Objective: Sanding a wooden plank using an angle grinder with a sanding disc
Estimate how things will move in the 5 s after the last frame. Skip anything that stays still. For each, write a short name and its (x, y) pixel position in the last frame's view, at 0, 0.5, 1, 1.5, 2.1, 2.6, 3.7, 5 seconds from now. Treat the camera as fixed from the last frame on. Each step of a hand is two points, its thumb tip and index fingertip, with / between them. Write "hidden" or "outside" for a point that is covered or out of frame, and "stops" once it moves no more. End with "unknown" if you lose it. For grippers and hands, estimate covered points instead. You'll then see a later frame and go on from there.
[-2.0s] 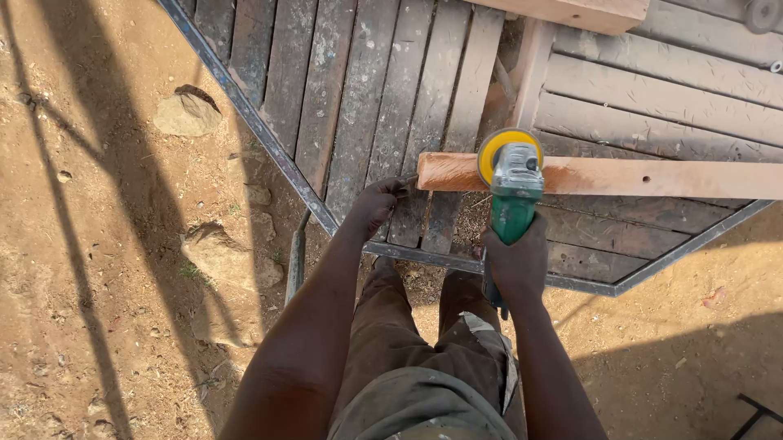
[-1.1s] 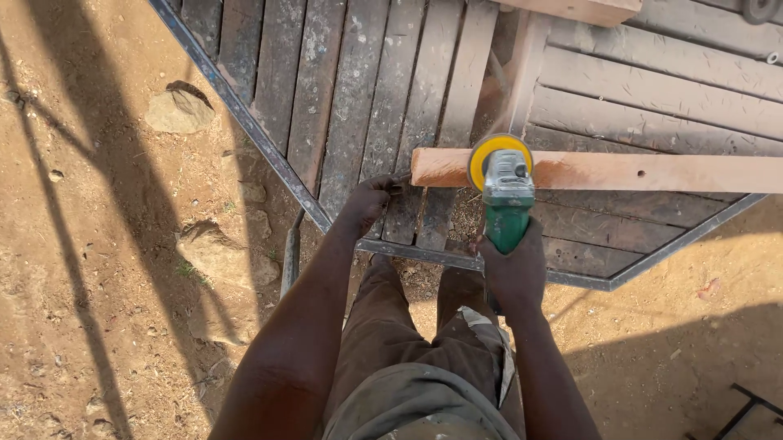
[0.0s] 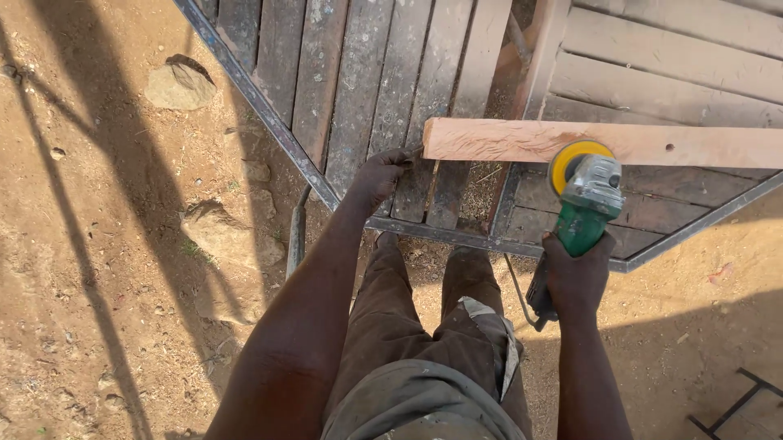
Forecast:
green angle grinder with yellow disc: (585, 214) (471, 200) (588, 227) (471, 183) (575, 190) (609, 183) (718, 216) (668, 203)
thin wooden plank with drilled holes: (703, 148) (719, 145) (717, 145) (719, 142) (727, 144) (743, 142) (732, 152) (714, 151)
left hand: (402, 176)/(418, 153) (404, 167)/(415, 156) (400, 173)/(412, 160) (400, 176)/(415, 158) (399, 177)/(413, 159) (440, 155)/(422, 136) (438, 151)/(415, 143) (432, 150)/(403, 150)
right hand: (546, 235)/(592, 230) (464, 242)/(499, 206) (552, 252)/(594, 244) (465, 224)/(501, 186) (541, 221)/(587, 207) (577, 214)/(623, 199) (677, 236)/(716, 237) (646, 242)/(678, 218)

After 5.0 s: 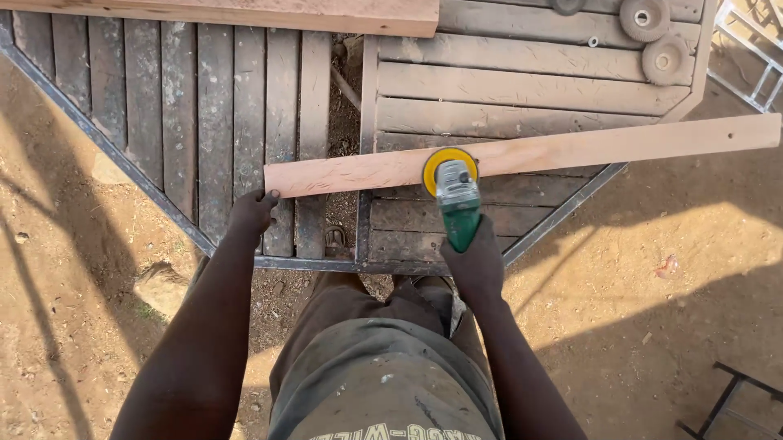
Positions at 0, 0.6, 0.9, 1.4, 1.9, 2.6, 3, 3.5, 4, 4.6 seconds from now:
green angle grinder with yellow disc: (459, 205) (507, 206) (395, 182) (409, 202) (316, 208) (290, 199) (337, 199) (526, 178) (621, 177) (615, 186)
thin wooden plank with drilled holes: (526, 155) (522, 155) (514, 155) (508, 156) (498, 158) (491, 156) (504, 155) (526, 153) (540, 149) (542, 152)
left hand: (280, 188)/(264, 191) (283, 189)/(274, 190) (261, 183)/(274, 185) (230, 181)/(274, 190) (218, 182)/(272, 193) (216, 184)/(270, 192) (264, 188)/(275, 198) (282, 187)/(268, 200) (392, 172)/(371, 167) (420, 171)/(369, 159)
right hand: (444, 242)/(476, 217) (476, 223)/(515, 224) (372, 213)/(414, 196) (386, 233)/(429, 215) (312, 246)/(343, 215) (284, 234)/(320, 201) (328, 234)/(365, 205) (497, 206)/(537, 198) (593, 198)/(629, 198) (592, 215)/(626, 205)

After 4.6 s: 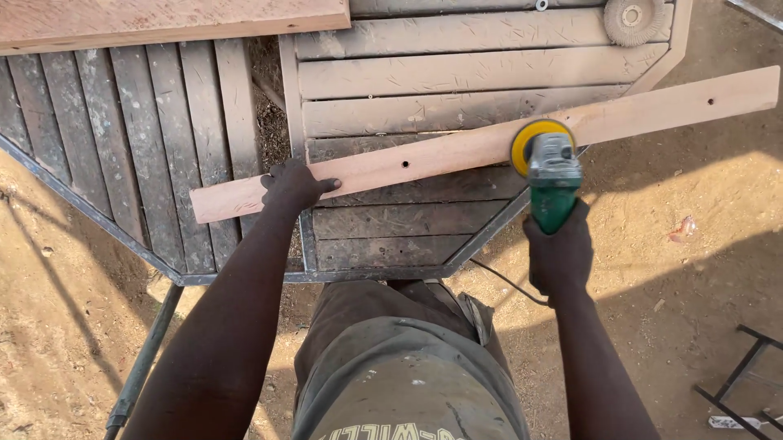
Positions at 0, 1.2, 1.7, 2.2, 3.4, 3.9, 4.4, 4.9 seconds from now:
green angle grinder with yellow disc: (552, 185) (532, 195) (484, 203) (490, 175) (454, 186) (650, 167) (480, 175) (546, 157)
thin wooden plank with drilled holes: (477, 148) (475, 150) (477, 149) (470, 148) (474, 147) (475, 146) (367, 164) (349, 164)
left hand: (344, 185)/(293, 175) (348, 189)/(294, 174) (347, 186)/(295, 173) (349, 185)/(295, 174) (344, 184)/(297, 169) (381, 189)/(355, 137) (275, 192)/(277, 161) (260, 179)/(257, 157)
right hand: (526, 219)/(567, 204) (508, 229)/(548, 209) (472, 244)/(508, 217) (471, 217)/(509, 189) (450, 230)/(480, 195) (612, 186)/(657, 186) (469, 218)/(506, 188) (512, 184)/(557, 178)

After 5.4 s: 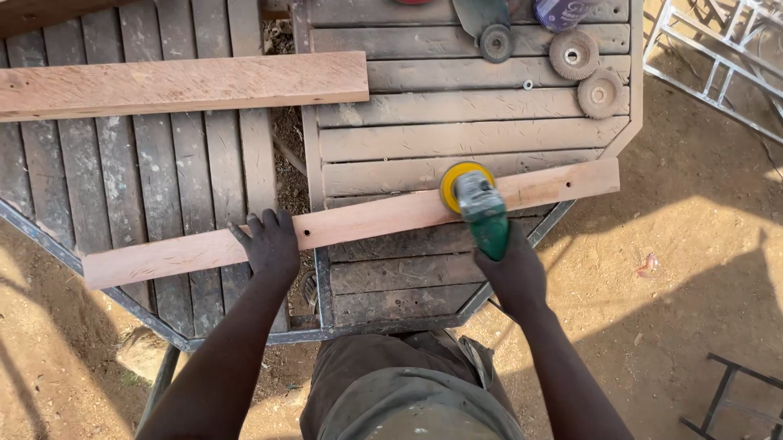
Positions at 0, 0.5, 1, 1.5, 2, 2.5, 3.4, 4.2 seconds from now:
green angle grinder with yellow disc: (483, 213) (479, 236) (517, 245) (467, 250) (576, 243) (479, 243) (596, 237) (618, 230)
thin wooden plank with drilled holes: (367, 219) (362, 221) (369, 219) (382, 216) (384, 217) (386, 214) (373, 218) (382, 218)
left hand: (284, 235)/(279, 217) (315, 264)/(286, 219) (336, 177)/(322, 194) (336, 177)/(323, 199) (332, 180)/(326, 201) (337, 178)/(324, 202) (411, 167)/(400, 177) (422, 148)/(411, 170)
right hand: (473, 252)/(503, 225) (458, 272)/(489, 269) (491, 276)/(524, 269) (452, 287)/(485, 268) (552, 268)/(584, 270) (479, 285)/(503, 255) (574, 272)/(603, 261) (593, 253)/(620, 252)

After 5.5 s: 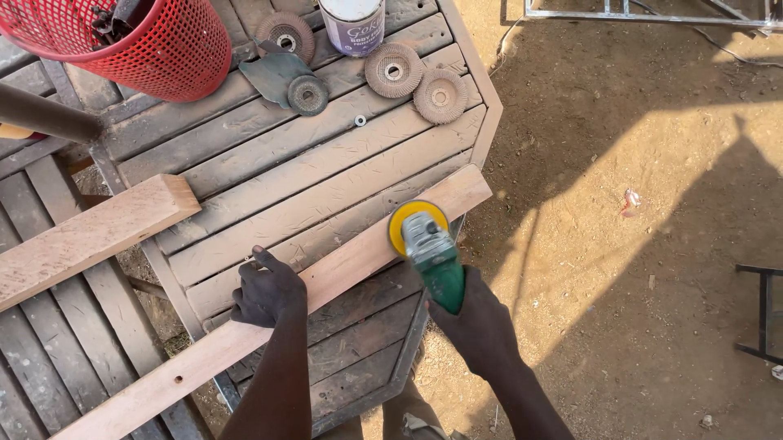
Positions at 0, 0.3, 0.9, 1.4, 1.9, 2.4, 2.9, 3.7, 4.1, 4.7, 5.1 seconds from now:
green angle grinder with yellow disc: (433, 258) (458, 244) (408, 255) (532, 209) (452, 259) (528, 248) (290, 362) (479, 276) (365, 297) outside (244, 385)
thin wooden plank with drilled holes: (241, 335) (243, 334) (241, 334) (238, 338) (241, 337) (238, 342) (225, 351) (268, 322) (251, 336) (235, 351) (213, 375)
left hand: (253, 248)/(260, 267) (255, 246)/(260, 266) (259, 246)/(262, 266) (258, 248)/(261, 268) (257, 247)/(263, 268) (255, 252)/(259, 269) (121, 373)/(121, 367) (89, 424)/(51, 430) (64, 433)/outside outside outside
right hand: (427, 304)/(457, 288) (448, 287)/(484, 260) (413, 301)/(440, 258) (506, 244)/(548, 233) (447, 304)/(479, 273) (498, 275)/(538, 270) (284, 410)/(318, 369) (456, 305)/(496, 299) (343, 335)/(393, 312) outside (226, 424)/(274, 396)

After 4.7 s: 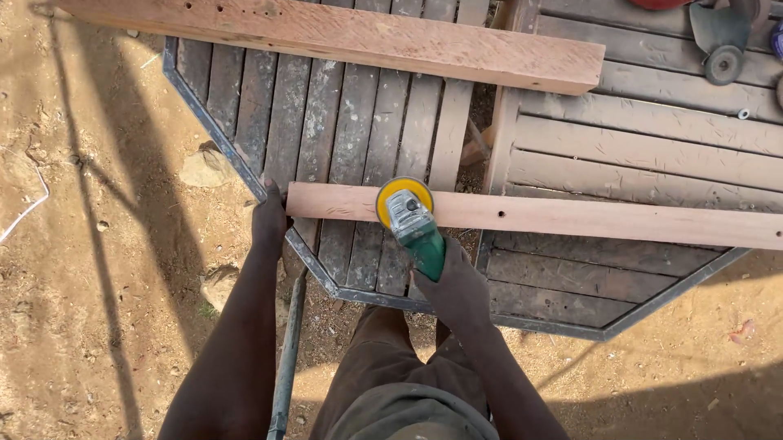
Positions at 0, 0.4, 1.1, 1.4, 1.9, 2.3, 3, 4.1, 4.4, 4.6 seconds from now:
green angle grinder with yellow disc: (416, 233) (599, 245) (387, 234) (514, 257) (391, 252) (383, 249) (396, 257) (446, 249) (574, 248) (679, 252)
thin wooden plank with drilled holes: (557, 218) (612, 221) (605, 223) (602, 229) (599, 226) (599, 225) (603, 225) (617, 223) (634, 221) (632, 217)
left hand: (270, 179)/(289, 204) (322, 182)/(342, 208) (292, 206)/(341, 207) (298, 201)/(345, 209) (291, 205)/(336, 206) (290, 209)/(337, 209) (289, 212)/(336, 210) (348, 201)/(348, 206) (375, 198)/(361, 201) (526, 221)/(508, 223)
right hand: (416, 271)/(447, 240) (561, 264)/(607, 269) (380, 273)/(416, 244) (480, 276)/(526, 278) (378, 286)/(418, 260) (375, 289)/(412, 259) (384, 295)/(422, 267) (440, 287)/(477, 256) (550, 281)/(594, 263) (648, 278)/(693, 270)

